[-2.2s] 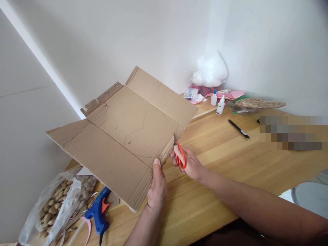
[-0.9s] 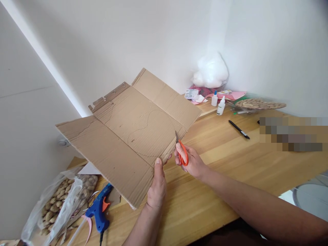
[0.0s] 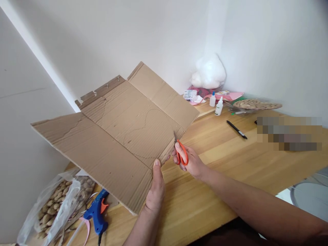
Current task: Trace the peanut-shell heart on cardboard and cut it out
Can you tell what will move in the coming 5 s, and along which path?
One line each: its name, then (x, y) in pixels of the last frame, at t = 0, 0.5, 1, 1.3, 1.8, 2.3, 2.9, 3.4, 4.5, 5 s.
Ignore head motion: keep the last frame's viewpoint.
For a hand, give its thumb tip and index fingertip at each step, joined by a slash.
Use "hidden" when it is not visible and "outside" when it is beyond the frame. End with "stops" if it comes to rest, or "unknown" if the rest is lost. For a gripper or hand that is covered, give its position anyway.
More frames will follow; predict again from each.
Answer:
brown cardboard sheet with heart outline: (129, 123) (134, 125) (136, 128) (136, 126) (127, 119) (132, 122) (138, 125) (144, 126) (130, 117) (138, 123)
left hand: (157, 160)/(164, 153) (158, 161)/(164, 155) (159, 161)/(163, 156) (153, 161)/(159, 152) (153, 161)/(153, 153) unknown
right hand: (177, 142)/(175, 154) (178, 141)/(175, 154) (177, 143)/(178, 155) (176, 144)/(179, 156) (178, 143)/(173, 155) (176, 146)/(176, 156) (175, 146)/(175, 153) (177, 145)/(178, 147) (179, 140)/(173, 152) (180, 139)/(180, 152)

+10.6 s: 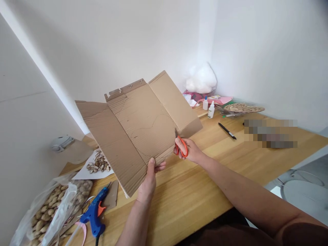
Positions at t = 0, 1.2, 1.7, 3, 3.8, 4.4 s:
right hand: (176, 138)/(176, 150) (176, 139)/(180, 149) (174, 141)/(179, 149) (177, 137)/(180, 150) (177, 136)/(179, 149) (179, 134)/(183, 149)

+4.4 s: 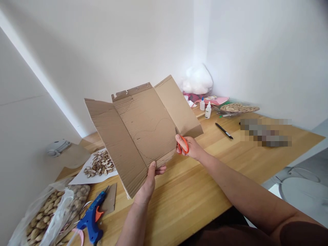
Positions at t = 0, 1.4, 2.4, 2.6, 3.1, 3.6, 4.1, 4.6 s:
left hand: (155, 161)/(162, 164) (156, 161)/(162, 163) (158, 162)/(164, 165) (156, 162)/(163, 164) (156, 162)/(163, 164) (155, 160)/(162, 164) (156, 161)/(159, 162) (152, 159)/(156, 161)

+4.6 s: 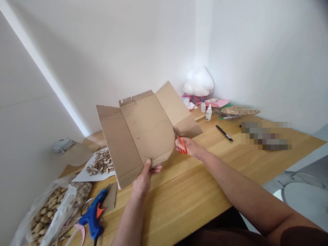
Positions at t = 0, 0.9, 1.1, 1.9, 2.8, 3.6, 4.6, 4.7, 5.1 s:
orange-handled scissors: (181, 142) (183, 141) (183, 141) (182, 142) (181, 142) (176, 148) stops
left hand: (152, 159)/(156, 161) (153, 161)/(158, 165) (153, 161)/(159, 165) (152, 161)/(157, 165) (142, 158)/(140, 152) (144, 163)/(144, 155) (147, 160)/(133, 152) (148, 160)/(135, 152) (149, 159)/(136, 152)
right hand: (175, 140)/(179, 147) (177, 136)/(182, 144) (176, 136)/(182, 144) (176, 137)/(181, 145) (174, 139)/(180, 146) (169, 144)/(175, 152) (170, 144)/(172, 156) (170, 144)/(172, 155) (170, 144)/(174, 153)

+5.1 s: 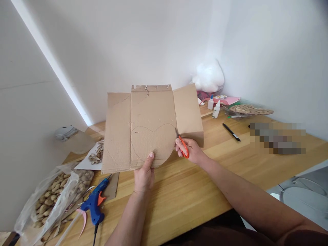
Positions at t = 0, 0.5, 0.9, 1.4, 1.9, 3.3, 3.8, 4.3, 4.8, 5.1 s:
brown cardboard sheet with heart outline: (153, 127) (153, 126) (152, 124) (152, 123) (146, 125) (153, 126) (152, 121) (140, 121) (137, 125) (136, 125)
orange-handled scissors: (181, 143) (181, 144) (181, 144) (181, 146) (176, 149) (197, 134) (199, 133) (193, 133) (173, 155) (168, 152)
left hand: (153, 153)/(140, 144) (151, 153)/(138, 144) (150, 152)/(137, 143) (148, 152)/(135, 144) (143, 151)/(133, 144) (145, 151)/(137, 144) (144, 151)/(140, 146) (138, 149)/(132, 144) (134, 149)/(132, 145) (133, 150)/(130, 144)
right hand: (176, 139)/(178, 149) (175, 140)/(180, 150) (175, 140)/(181, 150) (176, 137)/(176, 152) (173, 141)/(172, 156) (183, 138)/(181, 132) (183, 138)/(182, 132) (184, 134)/(192, 140) (168, 155)/(173, 161) (160, 147)/(165, 158)

